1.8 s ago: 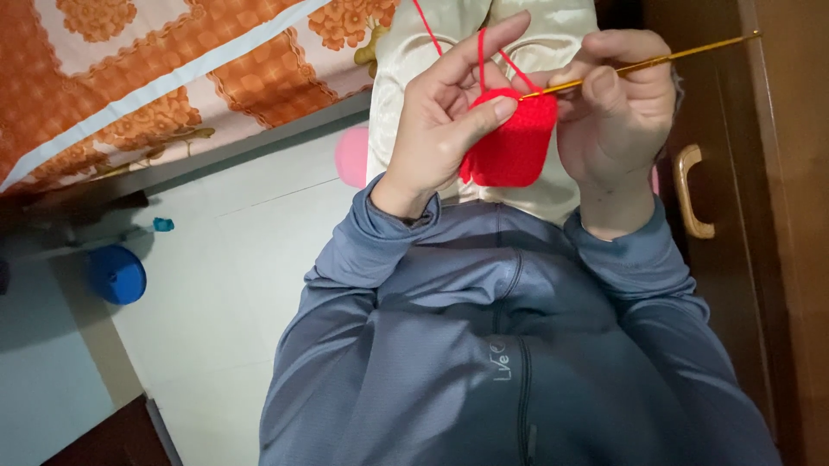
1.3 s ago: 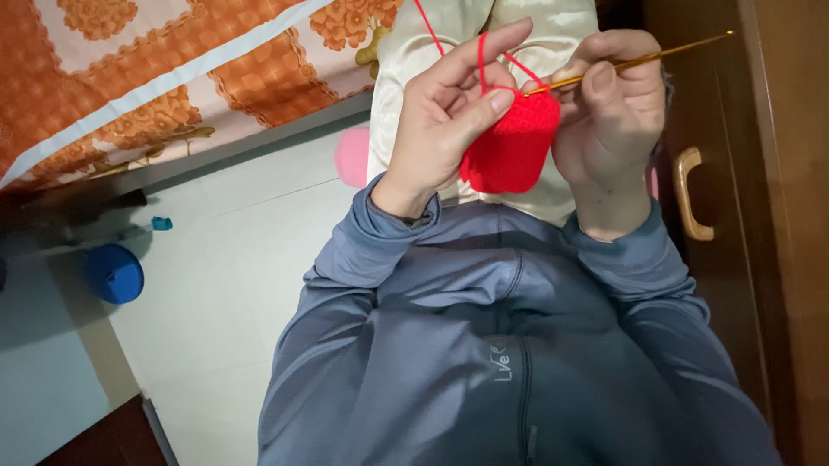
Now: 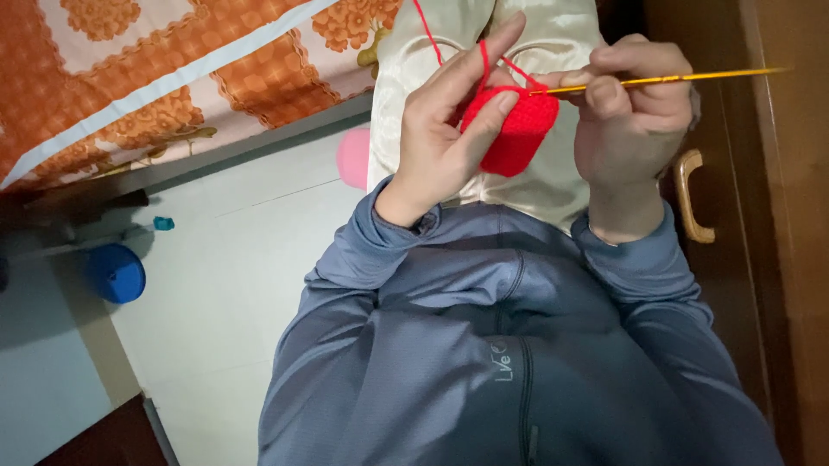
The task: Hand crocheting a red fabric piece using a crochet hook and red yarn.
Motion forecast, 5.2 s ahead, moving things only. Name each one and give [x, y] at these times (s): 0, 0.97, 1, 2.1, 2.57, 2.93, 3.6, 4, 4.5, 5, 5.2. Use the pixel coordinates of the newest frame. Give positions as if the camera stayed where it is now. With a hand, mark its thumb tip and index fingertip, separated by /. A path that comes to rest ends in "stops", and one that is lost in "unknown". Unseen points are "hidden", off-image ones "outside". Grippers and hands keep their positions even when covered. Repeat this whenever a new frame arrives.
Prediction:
red crocheted fabric piece: [516, 132] [522, 147] [523, 146] [524, 135] [514, 139] [500, 144] [526, 133] [519, 144] [517, 142] [518, 132] [523, 131]
gold crochet hook: [655, 80] [663, 137] [666, 134] [609, 70] [656, 97] [670, 99] [634, 86] [637, 63] [640, 72] [648, 112] [603, 146]
red yarn strand: [484, 60] [480, 53] [481, 53] [488, 51] [489, 41] [492, 46] [506, 52] [494, 61] [487, 57] [492, 64] [495, 73]
left hand: [508, 93]/[510, 25] [517, 92]/[513, 19] [516, 90]/[510, 19] [523, 78]/[512, 14] [535, 98]/[519, 6] [521, 98]/[530, 21] [544, 98]/[534, 21] [521, 98]/[530, 36] [514, 92]/[520, 31] [508, 89]/[514, 31] [520, 94]/[519, 41]
right hand: [594, 80]/[603, 62] [619, 112]/[603, 99] [620, 112]/[605, 97] [600, 64]/[597, 40] [599, 92]/[585, 75] [614, 94]/[604, 56] [592, 88]/[592, 62] [608, 65]/[609, 35] [599, 77]/[601, 50] [584, 94]/[573, 80] [555, 99]/[542, 99]

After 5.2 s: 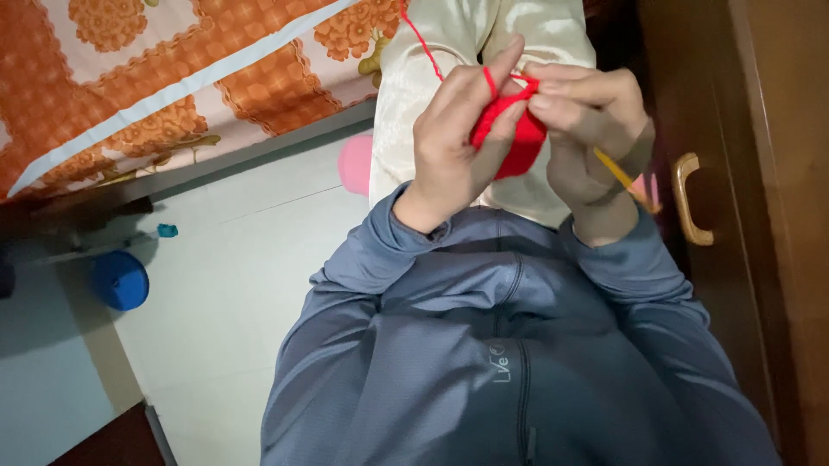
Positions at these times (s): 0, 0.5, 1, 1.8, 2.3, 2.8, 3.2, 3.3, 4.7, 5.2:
red crocheted fabric piece: [518, 136] [513, 147] [525, 135] [514, 142] [519, 135] [509, 136] [494, 145] [492, 150] [504, 148] [510, 138]
gold crochet hook: [596, 150] [649, 121] [630, 88] [596, 68] [578, 72] [618, 103] [648, 109] [649, 104] [625, 69] [641, 80]
red yarn strand: [490, 80] [477, 57] [487, 73] [478, 62] [493, 83] [478, 54] [485, 60] [484, 63] [477, 64] [477, 66]
left hand: [514, 100]/[513, 49] [508, 93]/[508, 23] [516, 98]/[515, 48] [518, 92]/[494, 24] [518, 99]/[518, 58] [524, 102]/[506, 26] [506, 115]/[525, 44] [497, 123]/[529, 51] [502, 103]/[504, 35] [500, 101]/[494, 31]
right hand: [548, 105]/[535, 105] [612, 108]/[594, 97] [606, 89]/[592, 69] [591, 63]/[589, 38] [590, 66]/[581, 45] [577, 99]/[569, 78] [596, 103]/[587, 70] [598, 98]/[587, 67] [601, 71]/[592, 47] [595, 83]/[594, 58]

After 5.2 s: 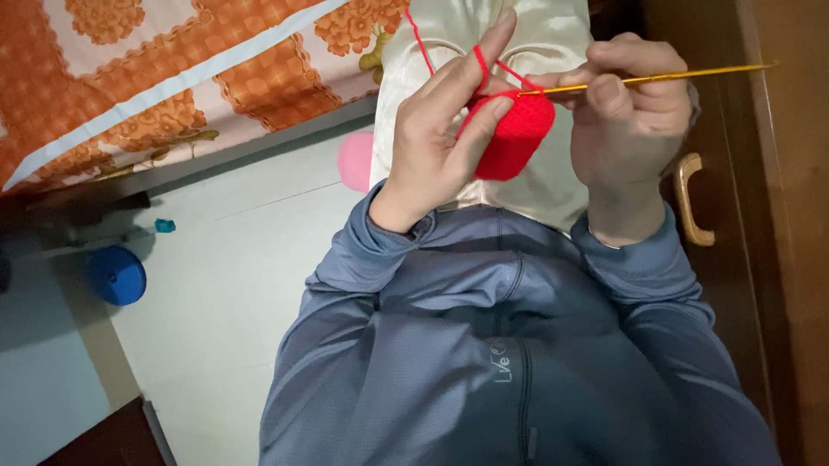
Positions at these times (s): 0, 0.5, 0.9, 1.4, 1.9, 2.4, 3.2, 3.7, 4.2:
red crocheted fabric piece: [514, 137] [522, 134] [527, 142] [512, 140] [526, 136] [530, 129] [507, 146] [495, 165] [527, 127]
gold crochet hook: [648, 79] [585, 147] [645, 133] [642, 143] [630, 86] [597, 66] [655, 97] [650, 69] [611, 108]
red yarn strand: [482, 63] [492, 81] [500, 56] [479, 54] [493, 62] [518, 82] [491, 61] [507, 84] [511, 52]
left hand: [505, 99]/[500, 27] [522, 96]/[513, 45] [526, 88]/[528, 15] [509, 88]/[502, 14] [524, 95]/[515, 25] [534, 85]/[538, 53] [516, 109]/[523, 34] [497, 142]/[548, 77] [532, 97]/[532, 25]
right hand: [601, 81]/[601, 56] [542, 104]/[534, 102] [617, 111]/[604, 94] [604, 122]/[574, 98] [603, 89]/[597, 65] [590, 58]/[585, 31] [597, 93]/[587, 81] [617, 80]/[602, 69] [573, 101]/[560, 87]

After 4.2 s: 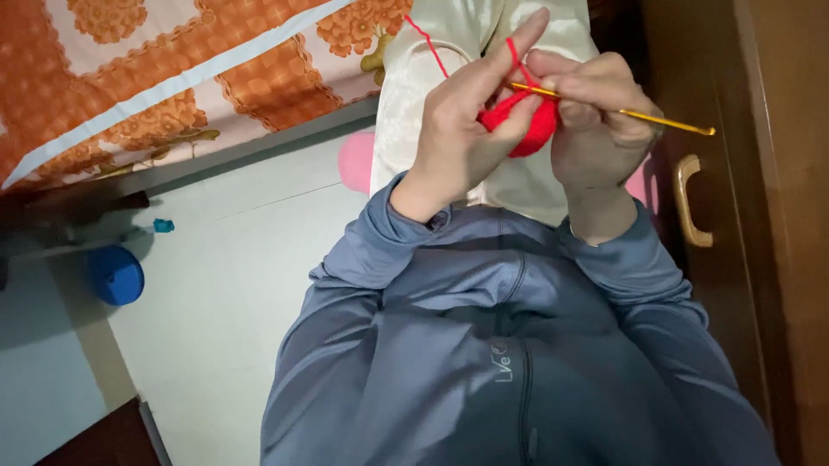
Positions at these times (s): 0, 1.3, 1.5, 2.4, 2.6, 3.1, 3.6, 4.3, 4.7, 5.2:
red crocheted fabric piece: [528, 127] [520, 140] [513, 143] [520, 136] [523, 136] [528, 146] [514, 136] [543, 124] [529, 131] [505, 141]
gold crochet hook: [611, 109] [630, 65] [637, 68] [657, 113] [646, 129] [599, 144] [649, 113] [623, 80] [604, 64] [647, 99]
red yarn strand: [513, 53] [500, 54] [497, 60] [511, 74] [515, 74] [504, 64] [491, 58] [528, 90] [506, 60] [486, 51]
left hand: [533, 97]/[534, 26] [521, 113]/[523, 23] [513, 112]/[522, 32] [510, 103]/[536, 49] [508, 94]/[536, 48] [537, 109]/[538, 26] [509, 93]/[526, 43] [535, 90]/[552, 61] [540, 92]/[529, 22] [505, 101]/[518, 21]
right hand: [574, 101]/[561, 88] [611, 63]/[607, 48] [612, 71]/[606, 54] [591, 94]/[577, 89] [580, 101]/[573, 98] [574, 124]/[569, 129] [632, 107]/[600, 96] [611, 74]/[610, 46] [612, 61]/[607, 36] [622, 90]/[606, 75]

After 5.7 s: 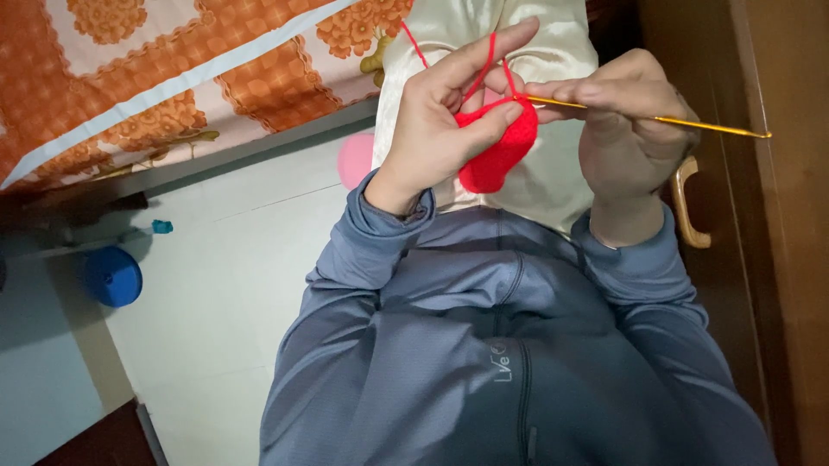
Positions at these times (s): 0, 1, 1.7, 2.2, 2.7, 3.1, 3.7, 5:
red crocheted fabric piece: [499, 148] [512, 145] [493, 162] [513, 152] [522, 151] [537, 149] [502, 159] [512, 174]
gold crochet hook: [645, 115] [634, 127] [653, 114] [634, 155] [604, 147] [625, 131] [667, 146] [617, 120]
red yarn strand: [492, 50] [501, 52] [512, 75] [511, 66] [511, 56] [518, 70] [504, 70] [521, 89]
left hand: [521, 105]/[522, 27] [519, 107]/[532, 30] [500, 135]/[547, 62] [497, 128]/[545, 50] [527, 115]/[542, 34] [551, 117]/[554, 42] [512, 124]/[549, 57] [502, 122]/[543, 73]
right hand: [619, 108]/[581, 95] [587, 112]/[576, 106] [608, 113]/[588, 89] [572, 128]/[566, 132] [570, 129]/[556, 125] [600, 119]/[594, 106] [627, 128]/[589, 124] [537, 132]/[515, 131]

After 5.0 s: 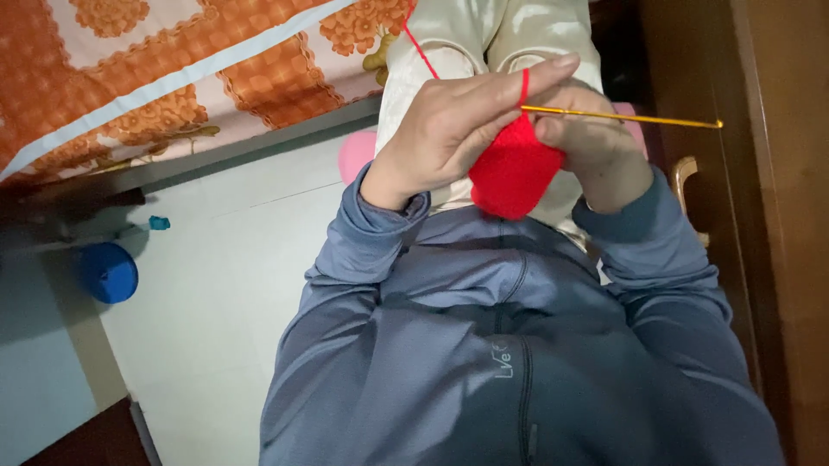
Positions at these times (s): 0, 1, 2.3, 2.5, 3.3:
red crocheted fabric piece: [514, 171] [509, 111] [525, 112] [525, 113] [531, 125]
gold crochet hook: [619, 116] [545, 28] hidden hidden [460, 93]
red yarn strand: [525, 85] [462, 53] hidden hidden hidden
left hand: [506, 118]/[547, 70] [460, 65]/[489, 24] [413, 88]/[424, 98] [409, 90]/[418, 103] [407, 93]/[408, 110]
right hand: [539, 129]/[516, 128] [533, 114]/[556, 108] [451, 145]/[435, 113] [455, 148]/[436, 124] [418, 159]/[425, 102]

